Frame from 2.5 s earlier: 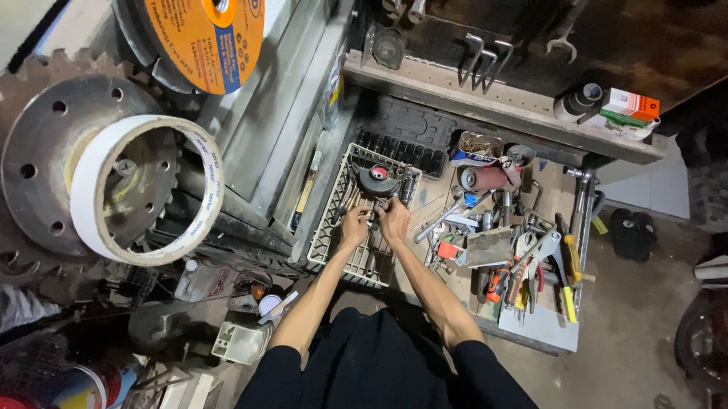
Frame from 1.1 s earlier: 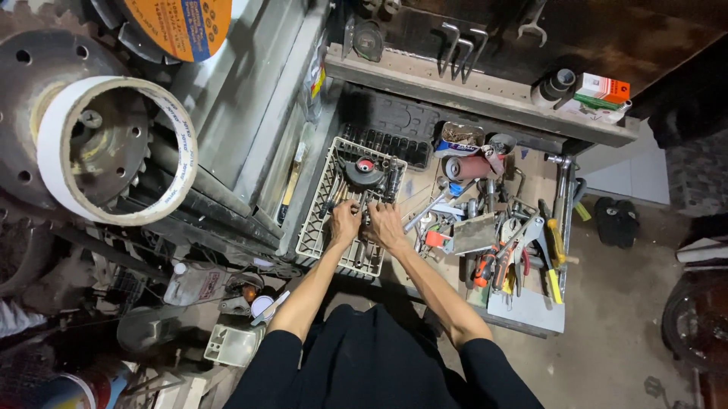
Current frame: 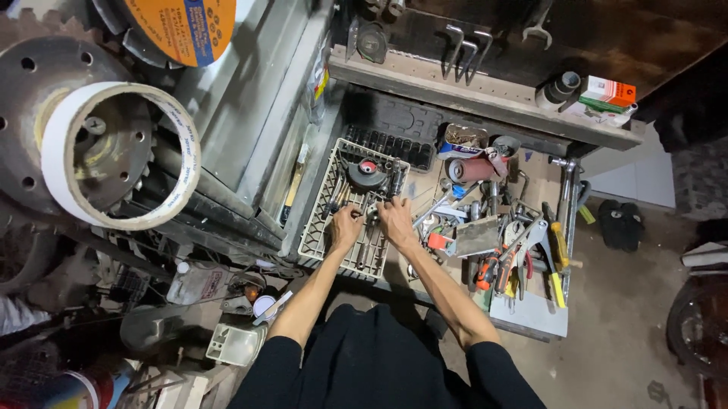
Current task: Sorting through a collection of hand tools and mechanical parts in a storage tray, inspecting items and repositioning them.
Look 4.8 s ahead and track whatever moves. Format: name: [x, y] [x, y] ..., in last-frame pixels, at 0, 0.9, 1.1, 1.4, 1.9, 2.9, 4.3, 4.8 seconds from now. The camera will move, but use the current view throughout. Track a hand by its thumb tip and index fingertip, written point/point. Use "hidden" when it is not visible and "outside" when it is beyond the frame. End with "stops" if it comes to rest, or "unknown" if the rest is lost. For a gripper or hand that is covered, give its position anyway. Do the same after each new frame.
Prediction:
small dark steel wrench: hidden hidden hidden hidden hidden [402, 244] [373, 238] [377, 235]
left hand: [362, 217]/[361, 212] [367, 252]/[363, 243] [375, 248]/[370, 239] [385, 229]/[377, 220] [382, 225]/[383, 218] [388, 238]/[393, 234] [368, 228]/[369, 224] [372, 230]/[375, 227]
right hand: [384, 220]/[381, 214] [381, 227]/[380, 223] [388, 229]/[387, 225] [394, 234]/[394, 230] [392, 245]/[391, 241] [410, 258]/[410, 251] [372, 237]/[374, 232] [396, 242]/[396, 237]

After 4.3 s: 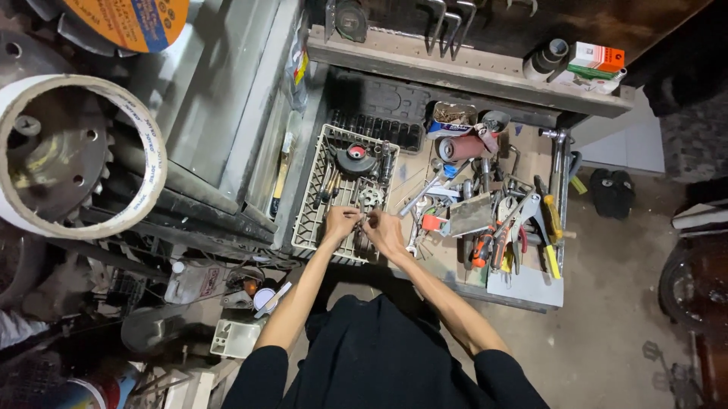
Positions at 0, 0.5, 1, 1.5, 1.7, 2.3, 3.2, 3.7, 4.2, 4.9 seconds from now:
medium chrome wrench: hidden hidden hidden hidden [419, 221] [419, 221] [415, 222] [416, 222] [415, 224] [367, 220]
left hand: [360, 215]/[361, 210] [364, 216]/[367, 213] [362, 210]/[366, 207] [389, 211]/[393, 208] [406, 230]/[409, 229] [417, 241]/[410, 229] [404, 234]/[403, 234] [408, 230]/[404, 233] [411, 229]/[409, 224] [365, 213]/[366, 208]
right hand: [364, 224]/[366, 218] [389, 226]/[388, 222] [427, 223]/[425, 218] [413, 245]/[414, 242] [423, 248]/[423, 244] [427, 250]/[428, 247] [408, 234]/[413, 231] [410, 244]/[411, 242] [412, 239]/[410, 229] [389, 215]/[389, 209]

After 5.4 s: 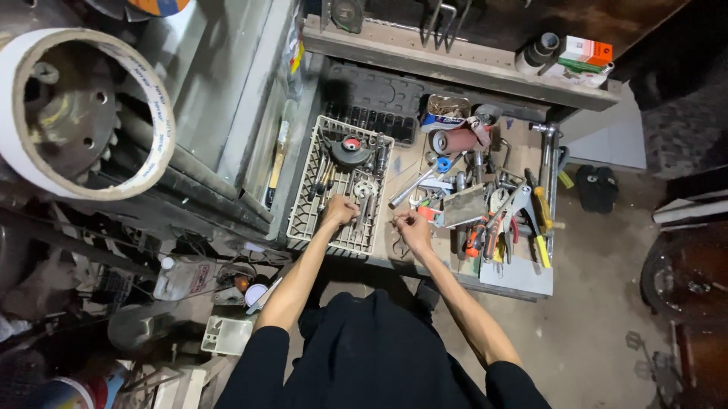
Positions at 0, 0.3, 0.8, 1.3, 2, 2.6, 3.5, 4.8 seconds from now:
large chrome open-end wrench: [403, 236] [403, 236] [403, 236] [403, 236] [409, 224] [409, 224] [416, 222] [374, 196]
left hand: [356, 212]/[359, 210] [358, 211]/[361, 211] [361, 213]/[362, 211] [359, 212]/[360, 208] [357, 212]/[358, 204] [356, 206]/[356, 199] [407, 223]/[407, 214] [354, 214]/[358, 210]
right hand: [396, 221]/[395, 215] [400, 235]/[399, 229] [401, 233]/[409, 231] [401, 238]/[410, 231] [401, 238]/[410, 228] [400, 240]/[409, 231] [407, 235]/[412, 226] [378, 220]/[378, 214]

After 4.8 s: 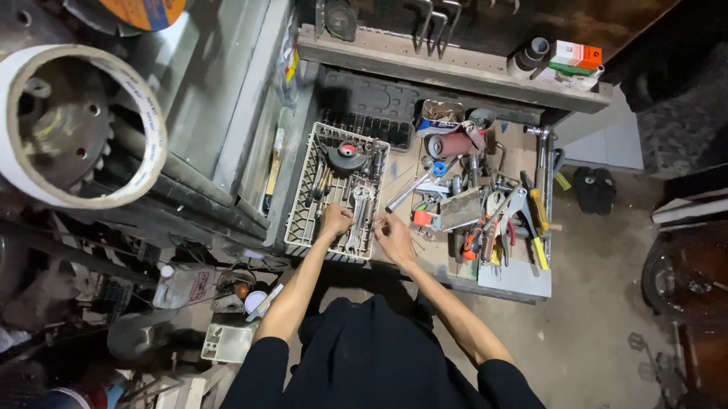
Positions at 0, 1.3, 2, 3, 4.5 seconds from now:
dull gray square metal plate: [461, 210] [461, 210] [461, 210] [462, 206] [436, 189]
left hand: [352, 220]/[355, 216] [372, 212]/[376, 210] [370, 213]/[376, 209] [397, 219]/[404, 214] [416, 191]/[413, 185]
right hand: [375, 225]/[375, 220] [386, 222]/[390, 208] [394, 219]/[399, 210] [442, 222]/[444, 219] [457, 196]/[460, 193]

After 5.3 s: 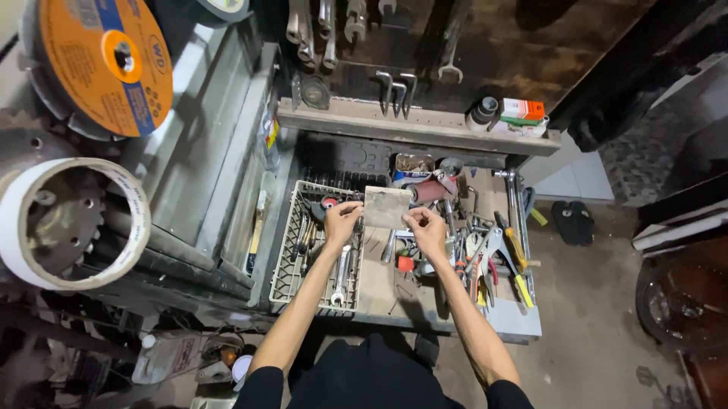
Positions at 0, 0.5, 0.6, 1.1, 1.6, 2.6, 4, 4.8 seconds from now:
dull gray square metal plate: [387, 208] [378, 177] [378, 171] [366, 128] [352, 102] [347, 89] [349, 96] [349, 96]
shiny square metal plate: hidden hidden hidden hidden hidden hidden [436, 240] [434, 257]
left hand: [362, 209]/[362, 201] [351, 184]/[352, 176] [350, 178]/[352, 169] [338, 139]/[340, 125] [327, 118]/[326, 100] [329, 100]/[326, 92] [386, 165]/[389, 161] [416, 252]/[421, 247]
right hand: [404, 217]/[408, 215] [400, 186]/[402, 181] [396, 180]/[400, 176] [386, 137]/[389, 134] [373, 114]/[373, 111] [365, 104]/[365, 94] [402, 176]/[398, 172] [450, 249]/[450, 246]

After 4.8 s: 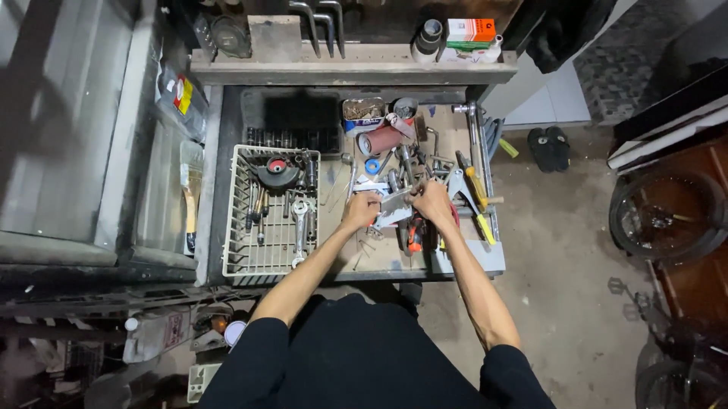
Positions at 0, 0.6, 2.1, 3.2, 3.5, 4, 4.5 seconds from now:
shiny square metal plate: [395, 208] [391, 192] [278, 83] [270, 24] stops
left hand: [379, 204]/[384, 199] [372, 194]/[372, 182] [258, 95]/[255, 82] [252, 44]/[249, 28] [255, 44]/[252, 34] [272, 53]/[275, 43] [318, 100]/[323, 92]
right hand: [410, 197]/[411, 194] [409, 193]/[412, 183] [306, 88]/[305, 76] [292, 45]/[289, 23] [291, 44]/[287, 22] [303, 48]/[298, 44] [348, 98]/[343, 94]

